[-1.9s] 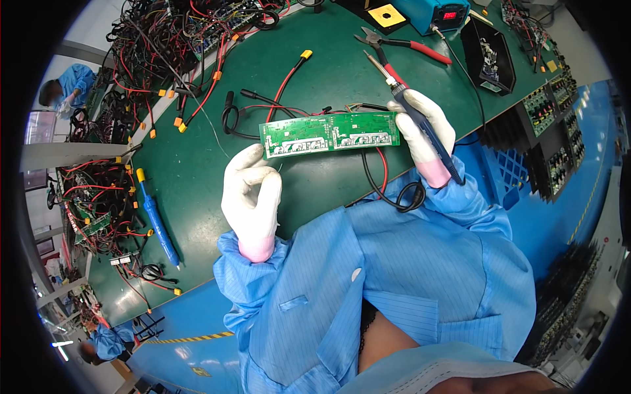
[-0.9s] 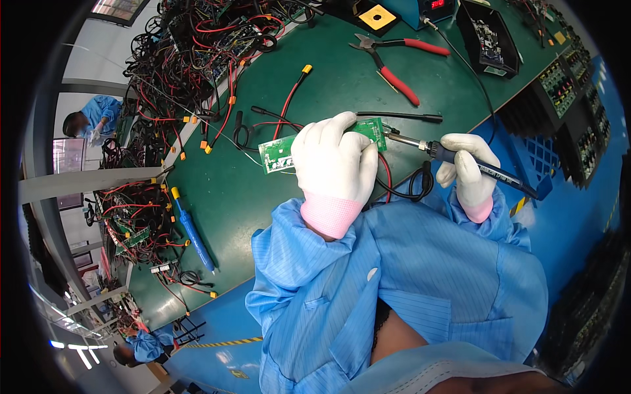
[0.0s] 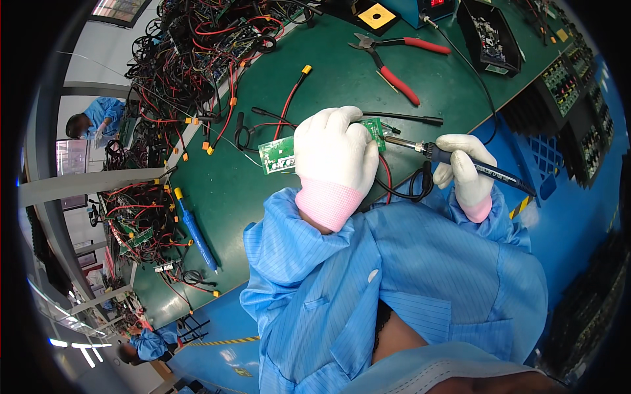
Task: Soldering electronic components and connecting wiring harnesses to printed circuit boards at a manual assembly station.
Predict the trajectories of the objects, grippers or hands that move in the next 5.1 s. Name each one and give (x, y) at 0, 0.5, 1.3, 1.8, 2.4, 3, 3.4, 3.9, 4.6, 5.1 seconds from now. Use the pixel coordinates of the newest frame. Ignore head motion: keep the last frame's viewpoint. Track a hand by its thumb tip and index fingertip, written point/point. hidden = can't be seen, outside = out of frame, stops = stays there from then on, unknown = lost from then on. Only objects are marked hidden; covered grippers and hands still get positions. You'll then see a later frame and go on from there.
green circuit board with wiring harness: (322, 144) (322, 144) (320, 147) (323, 148) (320, 150) (319, 158) (320, 161) (319, 153) (313, 138) (307, 145)
soldering iron with dark blue handle: (452, 159) (451, 160) (417, 130) (415, 124) (413, 126) (405, 136) (402, 138) (404, 128) (398, 109) (396, 112)
thin silver solder wire: (180, 108) (180, 109) (175, 134) (202, 132) stops
left hand: (367, 143)/(362, 140) (366, 141)/(362, 141) (232, 167)/(231, 157) (273, 186)/(265, 165) (271, 184)/(263, 164) (275, 177)/(268, 158) (276, 176)/(270, 158) (275, 172)/(267, 155) (267, 169)/(253, 151) (289, 175)/(263, 145)
right hand: (453, 157)/(439, 141) (452, 159)/(437, 143) (398, 157)/(407, 112) (396, 149)/(403, 106) (394, 155)/(403, 109) (388, 165)/(393, 120) (384, 171)/(390, 126) (387, 157)/(392, 111) (383, 136)/(384, 90) (381, 135)/(379, 92)

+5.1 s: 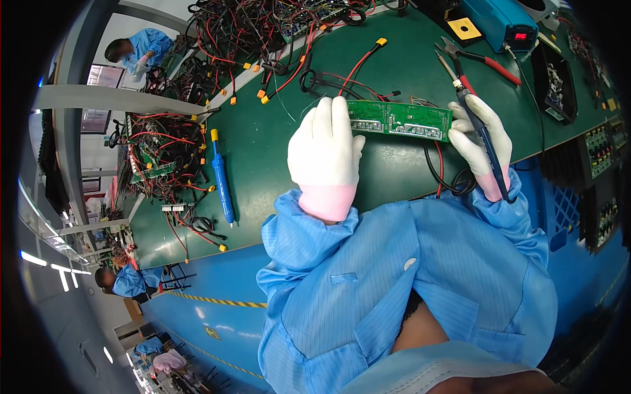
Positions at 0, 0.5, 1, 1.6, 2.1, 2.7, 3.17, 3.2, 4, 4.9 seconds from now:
green circuit board with wiring harness: (388, 118) (391, 120) (391, 121) (381, 126) (377, 126) (380, 128) (371, 131) (371, 131) (376, 130) (378, 127)
soldering iron with dark blue handle: (474, 118) (474, 120) (473, 120) (461, 124) (458, 122) (464, 121) (453, 113) (452, 113) (454, 125) (449, 94)
thin silver solder wire: (273, 71) (273, 71) (273, 71) (273, 71) (273, 71) (273, 71) (273, 71) (273, 71) (273, 71) (291, 77)
left hand: (355, 143)/(344, 103) (363, 147)/(357, 119) (374, 148)/(369, 124) (400, 126)/(403, 100) (399, 145)/(404, 121) (331, 123)/(313, 101) (330, 134)/(327, 118) (330, 134)/(327, 118) (330, 122)/(327, 106) (338, 135)/(331, 122)
right hand: (455, 134)/(466, 96) (457, 138)/(465, 99) (456, 140)/(465, 100) (444, 144)/(453, 103) (440, 145)/(449, 107) (448, 146)/(456, 108) (437, 139)/(441, 96) (437, 140)/(440, 97) (437, 151)/(444, 115) (468, 99)/(445, 72)

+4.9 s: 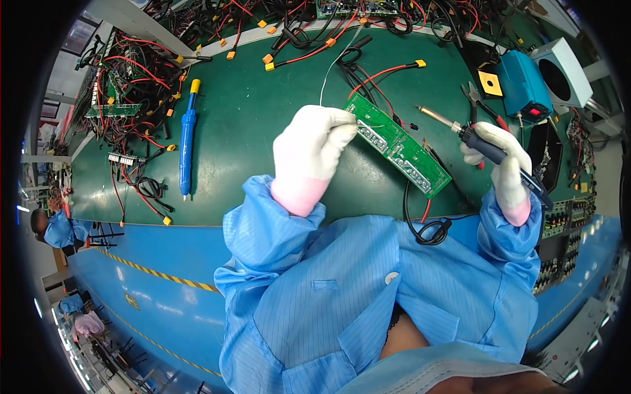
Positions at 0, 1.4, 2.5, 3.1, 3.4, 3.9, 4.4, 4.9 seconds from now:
green circuit board with wiring harness: (396, 144) (396, 144) (397, 144) (406, 137) (408, 140) (408, 139) (408, 140) (402, 149)
soldering iron with dark blue handle: (479, 144) (471, 150) (536, 102) (520, 102) (486, 146) (482, 151) (500, 144) (478, 173)
thin silver solder wire: (338, 57) (332, 55) (311, 37) stops
left hand: (354, 138)/(351, 121) (371, 137)/(368, 125) (369, 145)/(365, 88) (376, 136)/(383, 85) (376, 137)/(386, 85) (375, 136)/(388, 86) (372, 136)/(385, 87) (361, 136)/(373, 97)
right hand: (496, 156)/(481, 123) (471, 161)/(453, 138) (529, 87)/(524, 72) (519, 97)/(508, 82) (490, 146)/(472, 124) (482, 159)/(468, 131) (499, 152)/(490, 125) (460, 193)/(472, 165)

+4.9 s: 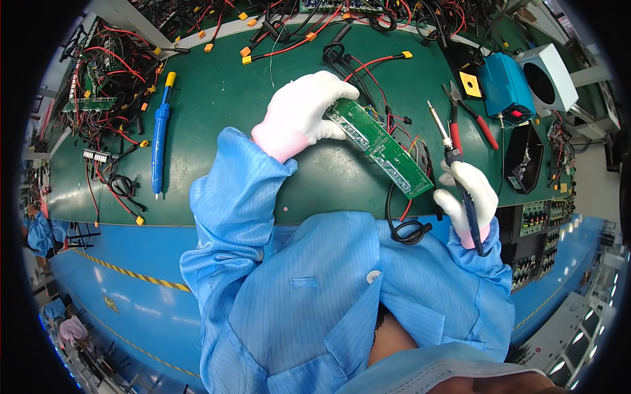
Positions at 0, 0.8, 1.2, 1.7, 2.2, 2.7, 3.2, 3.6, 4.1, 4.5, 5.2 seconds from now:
green circuit board with wiring harness: (379, 147) (364, 85) (341, 124) (344, 128) (340, 131) (340, 134) (339, 133) (338, 133) (340, 135) (340, 135) (340, 127)
soldering iron with dark blue handle: (457, 172) (596, 138) (442, 130) (456, 156) (434, 173) (429, 169) (426, 170) (426, 172) (425, 171) (426, 172) (466, 158)
left hand: (336, 133)/(351, 93) (384, 122)/(378, 88) (352, 141)/(365, 117) (351, 144)/(358, 121) (356, 137)/(350, 107) (363, 137)/(351, 106) (358, 138)/(346, 109) (356, 137)/(346, 108) (359, 137)/(350, 108) (356, 133)/(347, 109) (349, 140)/(338, 102)
right hand: (439, 192)/(452, 164) (575, 123)/(603, 102) (410, 147)/(444, 123) (451, 173)/(463, 155) (434, 163)/(426, 153) (422, 159)/(417, 153) (421, 161)/(414, 155) (418, 163)/(412, 155) (420, 160)/(413, 155) (418, 163)/(412, 158) (470, 146)/(457, 142)

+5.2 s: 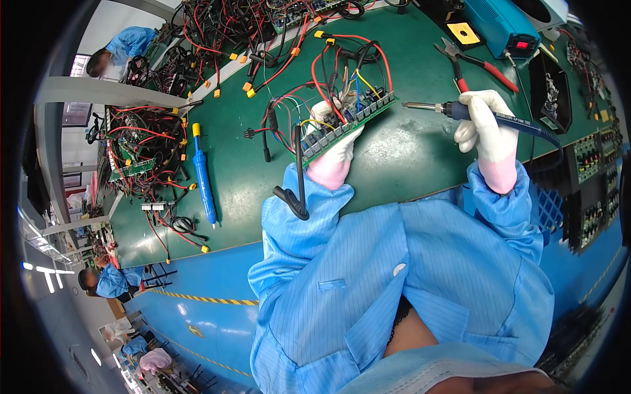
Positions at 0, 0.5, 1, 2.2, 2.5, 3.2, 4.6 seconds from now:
soldering iron with dark blue handle: (474, 113) (467, 112) (467, 112) (467, 113) (480, 98) (501, 14) (481, 10)
right hand: (473, 99)/(460, 100) (460, 99)/(450, 102) (463, 97)/(452, 98) (463, 98)/(453, 101) (478, 80)/(465, 84) (483, 4)/(478, 4) (396, 89)/(388, 73)

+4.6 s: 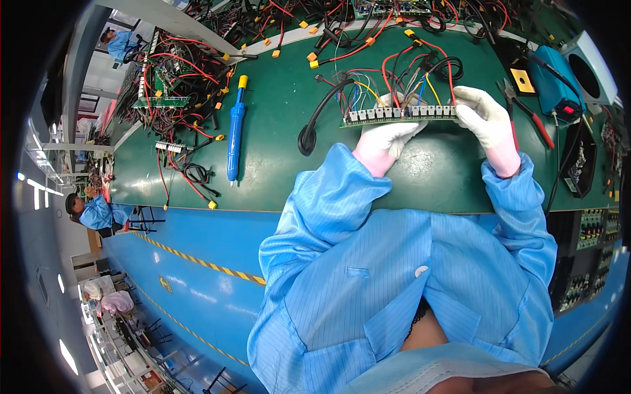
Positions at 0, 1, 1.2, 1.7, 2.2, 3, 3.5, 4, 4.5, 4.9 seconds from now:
green circuit board with wiring harness: (400, 114) (392, 112) (376, 107) (407, 121) (408, 129) (418, 144) (415, 142) (424, 143) (423, 143) (429, 148)
left hand: (408, 127)/(413, 105) (406, 121)/(405, 102) (399, 114)/(385, 88) (384, 127)/(387, 109) (366, 136)/(365, 121) (378, 153)/(377, 135) (374, 150)/(377, 133) (370, 151)/(376, 137) (378, 157)/(384, 136) (413, 148)/(429, 108)
right hand: (458, 109)/(454, 92) (401, 101)/(403, 100) (426, 96)/(414, 82) (440, 123)/(438, 87) (443, 132)/(440, 96) (433, 114)/(429, 103) (434, 106)/(430, 99) (442, 119)/(433, 95) (470, 135)/(462, 96) (475, 144)/(466, 108)

